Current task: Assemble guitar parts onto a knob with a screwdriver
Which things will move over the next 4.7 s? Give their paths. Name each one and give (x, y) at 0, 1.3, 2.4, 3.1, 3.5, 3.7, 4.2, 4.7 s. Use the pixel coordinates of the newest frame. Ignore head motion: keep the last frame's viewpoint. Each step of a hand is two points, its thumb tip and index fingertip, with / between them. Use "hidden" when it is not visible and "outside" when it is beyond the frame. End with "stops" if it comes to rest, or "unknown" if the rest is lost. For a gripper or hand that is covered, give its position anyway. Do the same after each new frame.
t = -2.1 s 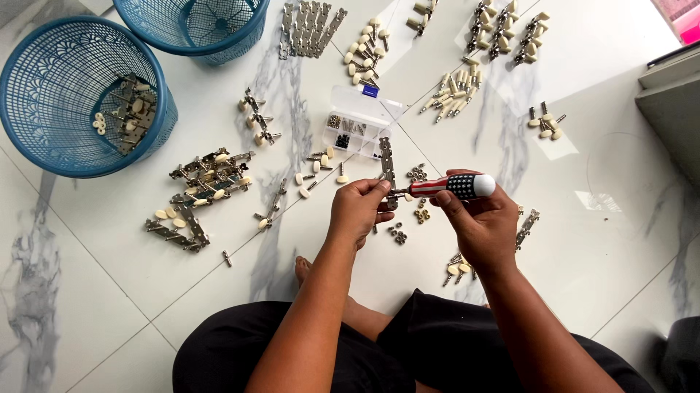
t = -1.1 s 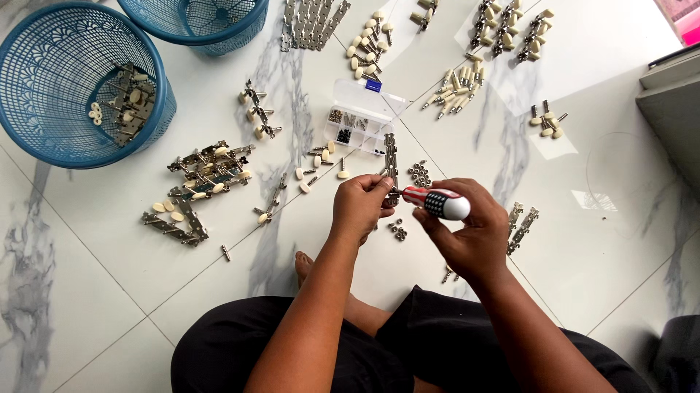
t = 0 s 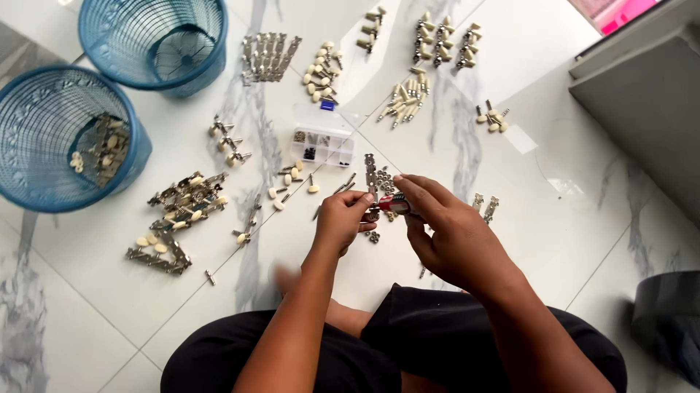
stars-and-stripes screwdriver: (398, 204) (413, 206) (404, 214) (406, 212) (409, 211) (405, 210) (409, 210) (401, 216)
metal guitar tuner plate assembly: (372, 188) (387, 199) (385, 200) (378, 196) stops
left hand: (370, 195)/(372, 198) (382, 206)/(385, 210) (383, 206)/(387, 212) (379, 203)/(383, 209) (378, 200)/(382, 209) (375, 202)/(380, 205) stops
right hand: (416, 215)/(394, 181) (405, 202)/(426, 192) (401, 221)/(409, 215) (415, 227)/(407, 176) (412, 225)/(418, 163) (397, 216)/(415, 198) (396, 215)/(417, 201) (391, 227)/(401, 206)

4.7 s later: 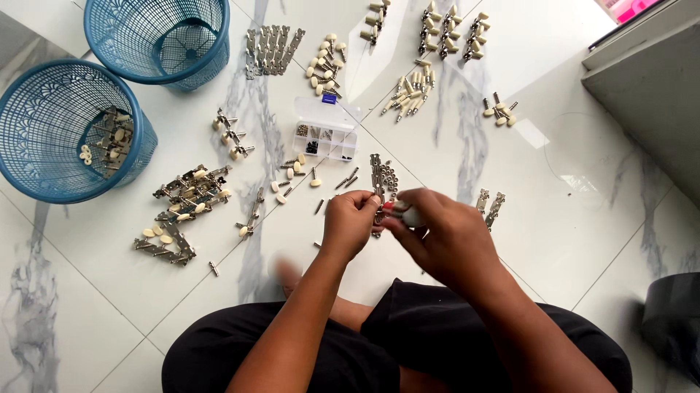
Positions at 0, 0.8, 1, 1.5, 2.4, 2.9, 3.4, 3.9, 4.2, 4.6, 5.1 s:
stars-and-stripes screwdriver: (400, 211) (409, 201) (398, 204) (397, 204) (402, 202) (401, 212) (403, 209) (395, 214) (395, 213) (478, 228) hidden
metal guitar tuner plate assembly: (377, 188) (379, 189) (380, 188) (368, 184) (372, 187) (371, 180) (374, 184) (377, 184) (377, 186) (366, 177) (363, 174)
left hand: (375, 197)/(380, 201) (374, 199)/(380, 201) (377, 196)/(381, 200) (365, 193)/(370, 196) (370, 198)/(376, 200) (369, 191)/(375, 193) (371, 195)/(375, 197) (369, 196)/(375, 198) (370, 199)/(375, 200) (363, 185)/(368, 189) (360, 178)/(363, 176)
right hand: (389, 222)/(400, 200) (398, 202)/(420, 189) (407, 214)/(392, 180) (409, 221)/(407, 173) (396, 212)/(408, 190) (404, 228)/(397, 203) (399, 223)/(415, 174) (380, 221)/(390, 202) (381, 216)/(390, 200) (468, 206)/(491, 198) (356, 276)/(364, 256)

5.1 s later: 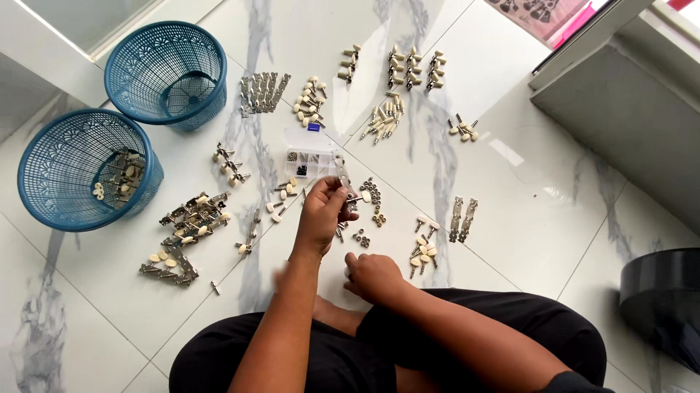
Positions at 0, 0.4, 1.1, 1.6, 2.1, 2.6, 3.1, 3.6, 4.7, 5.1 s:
metal guitar tuner plate assembly: (346, 186) (344, 182) (349, 191) (368, 198) (380, 210) (384, 214) (382, 208) (376, 199) (379, 197) (381, 196)
tuning peg with cream knob: hidden hidden hidden (472, 138) (469, 139) (474, 139) (457, 147) (394, 188) (387, 195) (386, 194)
left hand: (343, 189)/(346, 187) (343, 189)/(343, 187) (352, 200)/(352, 199) (366, 205)/(367, 207) (377, 216)/(377, 218) (380, 219)/(380, 222) (380, 210)/(379, 209) (372, 206)/(374, 204) stops
right hand: (349, 285)/(355, 266) (344, 284)/(354, 270) (439, 170)/(439, 168) (472, 139)/(478, 133) (468, 139)/(471, 140) (471, 139)/(478, 139) (457, 150)/(464, 149) (398, 192)/(403, 186) (392, 198)/(389, 189) (392, 195)/(388, 187)

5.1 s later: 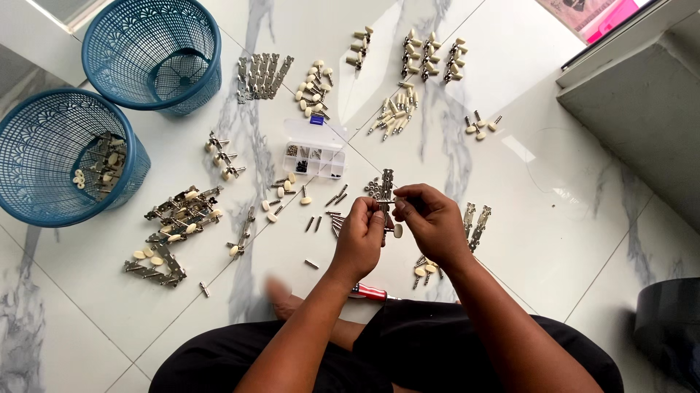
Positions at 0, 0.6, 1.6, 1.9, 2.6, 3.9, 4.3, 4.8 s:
metal guitar tuner plate assembly: (386, 202) (387, 204) (384, 201) (377, 208) (369, 215) (397, 225) (389, 216) (385, 207)
tuning peg with cream knob: (392, 201) (387, 207) (389, 208) (381, 213) hidden (409, 231) (397, 223) (395, 215)
left hand: (376, 214)/(381, 212) (377, 215)/(380, 215) (375, 212)/(378, 210) (369, 220)/(371, 201) (348, 218)/(361, 222) (385, 235)/(405, 233) (383, 238)/(383, 244) (377, 231)/(386, 232)
right hand: (398, 203)/(395, 194) (399, 211)/(389, 206) (398, 210)/(389, 206) (392, 214)/(383, 213) (377, 228)/(368, 228) (406, 195)/(402, 185) (405, 212)/(390, 221) (389, 224)/(389, 219)

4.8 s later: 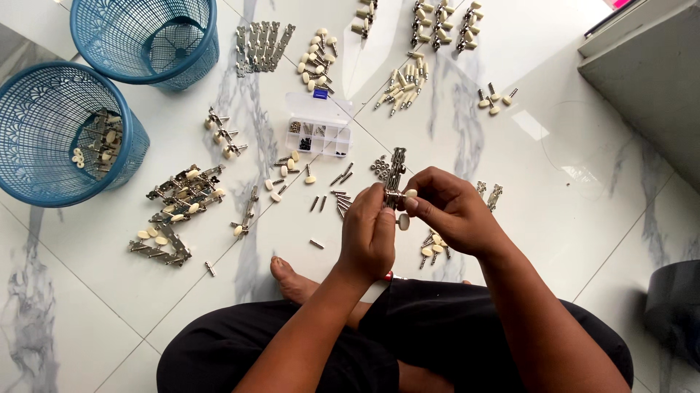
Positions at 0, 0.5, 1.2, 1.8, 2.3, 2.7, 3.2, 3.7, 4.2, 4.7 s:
metal guitar tuner plate assembly: (394, 187) (391, 192) (391, 190) (366, 180) (351, 174) (362, 179) (371, 182) (383, 185) (386, 183) (389, 182)
tuning peg with cream knob: (405, 195) (394, 200) (400, 203) (377, 178) (360, 175) (372, 179) (379, 184) (390, 188) hidden hidden
small metal gear: hidden hidden hidden hidden hidden hidden (390, 156) (404, 178) (385, 186) (386, 185)
left hand: (385, 212)/(395, 213) (382, 212)/(390, 225) (382, 207)/(392, 219) (364, 189)/(377, 179) (351, 187)/(361, 185) (360, 190)/(370, 189) (365, 193)/(376, 192) (375, 195)/(386, 195) stops
right hand: (399, 204)/(398, 199) (404, 204)/(394, 204) (417, 209)/(404, 189) (465, 164)/(464, 159) (421, 169)/(418, 165) (389, 159)/(385, 154) (391, 155)/(388, 151) (407, 181)/(404, 171) (389, 186)/(387, 180) (391, 184)/(390, 177)

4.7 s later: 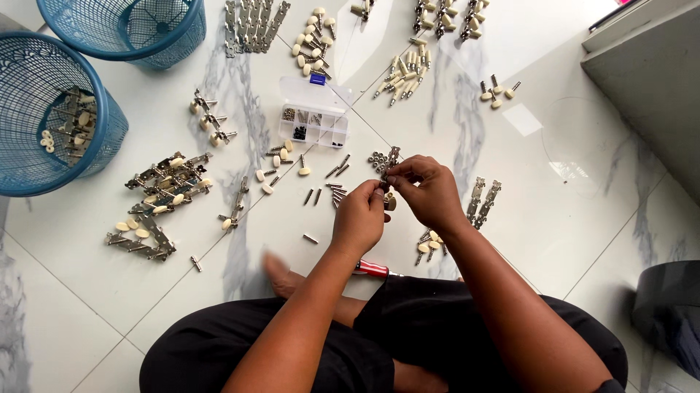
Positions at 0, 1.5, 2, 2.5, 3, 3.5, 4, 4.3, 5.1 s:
metal guitar tuner plate assembly: (388, 177) (385, 179) (391, 170) (396, 171) (400, 168) (407, 182) (411, 193) (412, 197) (405, 198)
tuning peg with cream knob: hidden hidden hidden (404, 184) (408, 188) (414, 193) (421, 199) (424, 204) (412, 208)
left hand: (378, 192)/(390, 190) (375, 199)/(376, 188) (382, 197)/(379, 189) (383, 189)/(393, 191) (386, 189)/(386, 182) (391, 191)/(396, 177) (396, 198)/(397, 177) (393, 201)/(394, 175) (390, 199)/(397, 187)
right hand: (390, 179)/(390, 172) (383, 181)/(388, 176) (388, 175)/(392, 164) (401, 172)/(401, 166) (397, 176)/(406, 167) (399, 185)/(406, 177) (398, 193)/(407, 187) (397, 195)/(407, 189) (404, 197)/(409, 193)

